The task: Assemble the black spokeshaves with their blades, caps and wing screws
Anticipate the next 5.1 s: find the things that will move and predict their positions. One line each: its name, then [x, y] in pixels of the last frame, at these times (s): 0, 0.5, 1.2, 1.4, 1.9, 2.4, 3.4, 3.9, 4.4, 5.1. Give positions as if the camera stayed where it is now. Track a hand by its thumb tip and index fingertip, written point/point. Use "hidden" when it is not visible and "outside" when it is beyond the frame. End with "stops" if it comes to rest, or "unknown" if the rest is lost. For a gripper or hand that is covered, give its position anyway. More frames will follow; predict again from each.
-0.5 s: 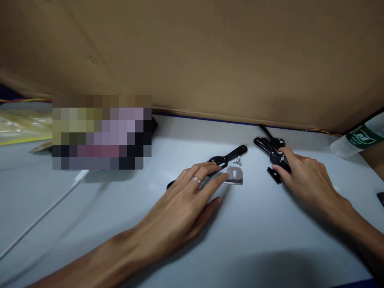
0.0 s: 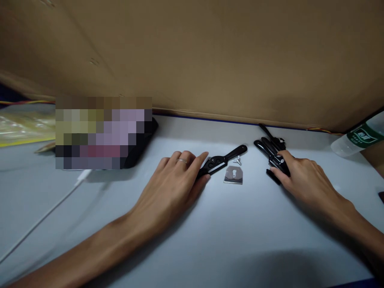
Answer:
black assembled spokeshave: [280, 163] [273, 171] [275, 166] [273, 169] [274, 167] [276, 170] [272, 168] stops
black spokeshave body: [214, 164] [215, 165] [214, 165] [214, 165] [213, 164] [231, 178] [242, 216] [245, 211] [245, 212] [246, 215]
small black spokeshave cap: [273, 176] [273, 176] [273, 176] [273, 176] [273, 176] [273, 176] [268, 191] [267, 199] [268, 197] [253, 203]
left hand: [205, 172]/[207, 155] [205, 175]/[203, 162] [202, 175]/[203, 166] [202, 175]/[203, 165] [203, 172]/[197, 174] [216, 187]/[213, 188] [226, 220]/[221, 227] [221, 211]/[231, 211] [221, 211]/[230, 211] [221, 213]/[229, 214]
right hand: [275, 167]/[279, 161] [266, 175]/[270, 169] [270, 168]/[273, 163] [269, 171]/[272, 166] [267, 171]/[275, 167] [277, 158]/[278, 159] [263, 192]/[270, 184] [261, 192]/[270, 193] [262, 197]/[274, 201] [255, 197]/[262, 206]

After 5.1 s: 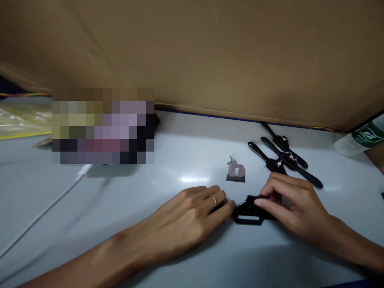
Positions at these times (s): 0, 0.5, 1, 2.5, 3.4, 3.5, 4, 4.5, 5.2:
small black spokeshave cap: [255, 202] [248, 208] [247, 211] stops
slotted steel blade: [236, 172] [236, 172] [236, 172] [253, 188] [256, 189] [257, 189] [258, 189] [258, 190] [254, 190]
right hand: [257, 196]/[264, 204] [251, 208]/[252, 213] [252, 207]/[250, 212] [263, 185]/[252, 180] [262, 196]/[266, 186] [263, 196]/[267, 187] [264, 195]/[264, 185] [265, 196]/[266, 188] [263, 195]/[260, 189]

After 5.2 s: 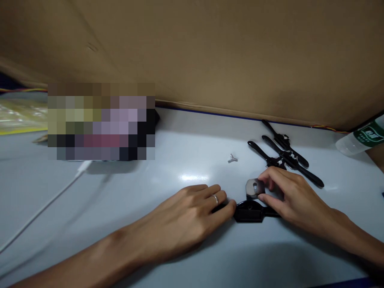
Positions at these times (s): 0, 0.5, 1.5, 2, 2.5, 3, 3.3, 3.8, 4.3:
slotted steel blade: [255, 189] [256, 189] [253, 190] [252, 192] [251, 195] [251, 196] [251, 196] [251, 198] [249, 201]
right hand: [264, 194]/[261, 188] [259, 185]/[261, 195] [256, 183]/[260, 195] [255, 186]/[257, 199] [251, 189]/[252, 200] [253, 191]/[248, 194] [254, 191]/[254, 195] [255, 195]/[251, 199] [254, 197]/[248, 203]

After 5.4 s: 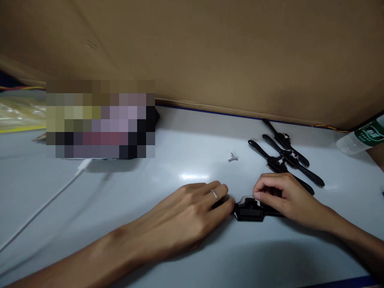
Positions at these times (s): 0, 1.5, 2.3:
left hand: [221, 206]/[230, 210] [226, 196]/[239, 165] [219, 183]/[233, 159]
right hand: [253, 195]/[256, 204] [255, 186]/[241, 172] [253, 187]/[242, 174]

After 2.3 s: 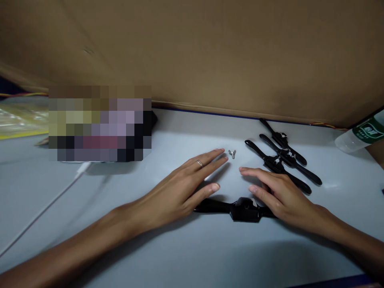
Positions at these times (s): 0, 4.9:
silver wing screw: [232, 154] [256, 179]
right hand: [249, 187]/[238, 175] [266, 180]/[253, 179]

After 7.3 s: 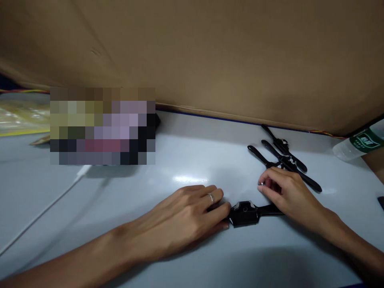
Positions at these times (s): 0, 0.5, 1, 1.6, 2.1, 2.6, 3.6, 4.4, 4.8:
silver wing screw: [262, 184] [264, 184] [251, 202] [242, 205] [239, 208] [239, 204] [245, 203] [245, 205] [246, 207]
left hand: [227, 219]/[226, 214] [223, 212]/[229, 210] stops
right hand: [262, 185]/[262, 188] [265, 185]/[264, 191] [251, 201]/[246, 205] [248, 204]/[242, 211] [249, 207]/[240, 217] [245, 204]/[237, 212] [248, 197]/[252, 209] [251, 199]/[254, 220] [260, 204]/[255, 214]

